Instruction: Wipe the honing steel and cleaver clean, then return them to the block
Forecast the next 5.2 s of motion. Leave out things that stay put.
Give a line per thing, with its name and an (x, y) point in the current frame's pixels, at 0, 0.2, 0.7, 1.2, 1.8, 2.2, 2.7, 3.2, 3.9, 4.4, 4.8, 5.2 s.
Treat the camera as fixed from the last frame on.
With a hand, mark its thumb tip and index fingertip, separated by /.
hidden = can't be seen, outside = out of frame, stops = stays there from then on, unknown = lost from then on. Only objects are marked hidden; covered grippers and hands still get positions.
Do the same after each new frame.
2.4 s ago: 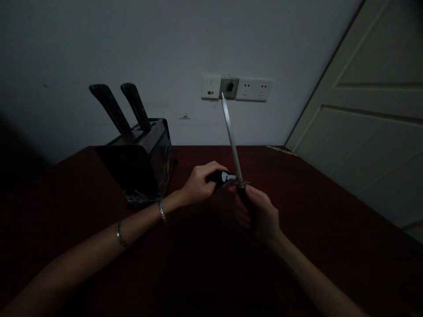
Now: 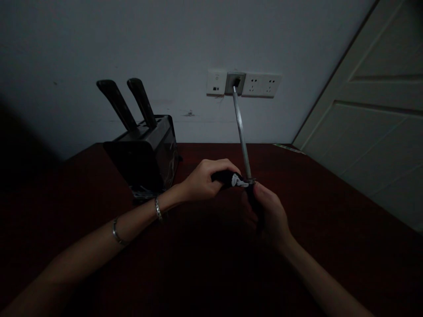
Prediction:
black-handled honing steel: (246, 159) (251, 157) (245, 158) (244, 161) (243, 162) (242, 161) (242, 168) (242, 165) (244, 159) stops
black and white cloth: (229, 180) (227, 168) (232, 178) (229, 176) (230, 177) (225, 171) (224, 168) (236, 181) (227, 177) (233, 180) (231, 179) (227, 177)
left hand: (223, 179)/(241, 179) (223, 171)/(239, 165) (225, 179)/(242, 176) (225, 177)/(240, 170) (229, 179)/(240, 175) (226, 171)/(235, 166) (225, 169)/(235, 164) (226, 181)/(246, 179) (222, 177)/(237, 172) (226, 182)/(243, 178) (226, 181)/(242, 176) (228, 174)/(236, 170)
right hand: (253, 184)/(247, 194) (255, 182)/(245, 186) (254, 184)/(244, 190) (253, 183)/(239, 190) (251, 186)/(239, 191) (253, 185)/(238, 189) (242, 185)/(242, 191) (241, 186)/(242, 190) (251, 185)/(242, 189) stops

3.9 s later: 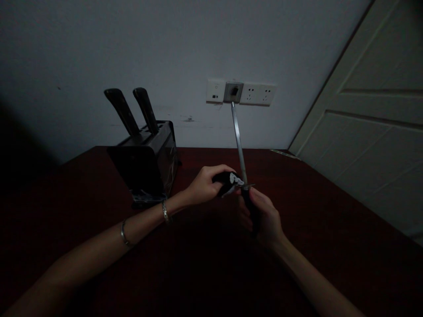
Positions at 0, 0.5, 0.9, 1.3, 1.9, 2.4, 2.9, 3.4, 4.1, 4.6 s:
black-handled honing steel: (243, 166) (242, 169) (242, 169) (243, 168) (244, 170) (243, 172) (243, 170) (246, 172) (237, 177) (269, 203)
black and white cloth: (227, 182) (231, 186) (229, 185) (224, 183) (216, 170) (225, 194) (221, 196) (218, 201) (208, 217) (208, 217)
left hand: (221, 182)/(236, 177) (225, 187)/(241, 183) (225, 186)/(240, 182) (227, 179)/(234, 176) (216, 165)/(220, 162) (222, 194)/(233, 190) (236, 211)/(243, 205) (240, 222)/(254, 217) (253, 237)/(250, 227) (275, 219)/(296, 195)
right hand: (249, 190)/(240, 194) (247, 191)/(242, 197) (248, 191)/(239, 198) (249, 190)/(240, 195) (250, 187)/(241, 193) (247, 187)/(239, 194) (248, 184)/(238, 190) (247, 184)/(238, 186) (241, 191)/(232, 193) unknown

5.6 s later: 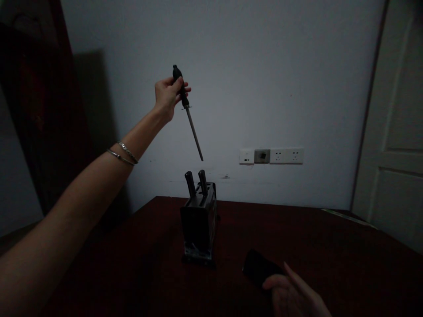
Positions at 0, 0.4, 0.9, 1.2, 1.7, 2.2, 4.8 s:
black-handled honing steel: (188, 114) (188, 127) (192, 139) (194, 145) (195, 152) (195, 157) (198, 167)
left hand: (182, 79)/(184, 81) (184, 94)/(185, 96) (189, 105)/(190, 107) (191, 111)/(193, 113) (193, 119)/(195, 122) (193, 125)/(195, 127) (200, 145)/(200, 145)

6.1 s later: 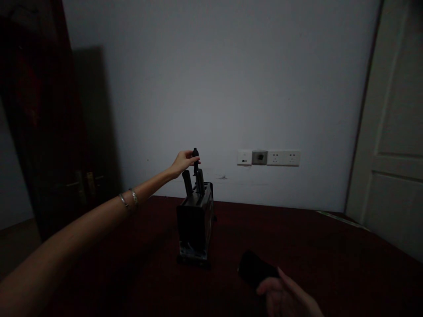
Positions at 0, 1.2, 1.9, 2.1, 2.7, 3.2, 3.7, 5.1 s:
black-handled honing steel: (196, 171) (196, 170) (195, 172) (195, 173) (195, 176) (195, 178) stops
left hand: (201, 159)/(199, 158) (199, 167)/(199, 164) (199, 170)/(199, 165) (198, 171)/(199, 166) (197, 173)/(198, 169) (196, 175)/(198, 173) (196, 178)/(197, 177) (195, 166)/(198, 160)

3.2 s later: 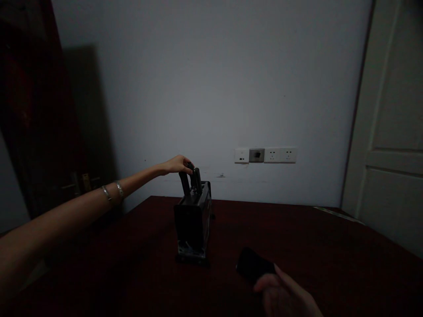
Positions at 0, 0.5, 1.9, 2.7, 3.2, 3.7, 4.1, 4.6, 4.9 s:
black and white cloth: (254, 267) (254, 267) (254, 267) (254, 267) (257, 267) (256, 270) (269, 259) (284, 248) (291, 247)
left hand: (193, 173)/(195, 172) (193, 177)/(195, 175) (192, 164)/(195, 158) (256, 237)/(265, 243) (251, 236)/(249, 233) unknown
right hand: (270, 264)/(255, 292) (271, 264)/(255, 292) (271, 265)/(255, 290) (270, 269)/(264, 262) (272, 268)/(272, 261) (269, 272)/(269, 268) (278, 250)/(278, 244) (291, 230)/(288, 226) (305, 229)/(290, 232)

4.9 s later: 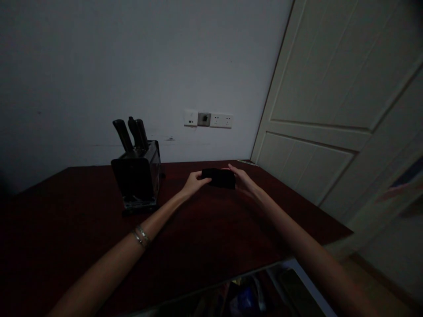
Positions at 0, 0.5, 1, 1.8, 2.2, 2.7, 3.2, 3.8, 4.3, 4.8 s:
black and white cloth: (219, 178) (222, 173) (221, 172) (251, 201) (244, 206) (257, 211) (268, 219) stops
left hand: (211, 180)/(212, 176) (215, 182)/(215, 179) (217, 180)/(216, 174) (209, 210)/(217, 210) (203, 224)/(215, 218) (203, 226)/(217, 220) (202, 225)/(214, 221) (164, 228)/(178, 228) (98, 206)/(103, 209) (138, 160)/(147, 165)
right hand: (228, 165)/(220, 171) (225, 166)/(223, 161) (226, 163)/(224, 159) (248, 187)/(244, 183) (237, 200)/(236, 193) (249, 214)/(245, 202) (257, 211)/(252, 207) (221, 231)/(211, 221) (220, 224)/(211, 217) (178, 151)/(177, 153)

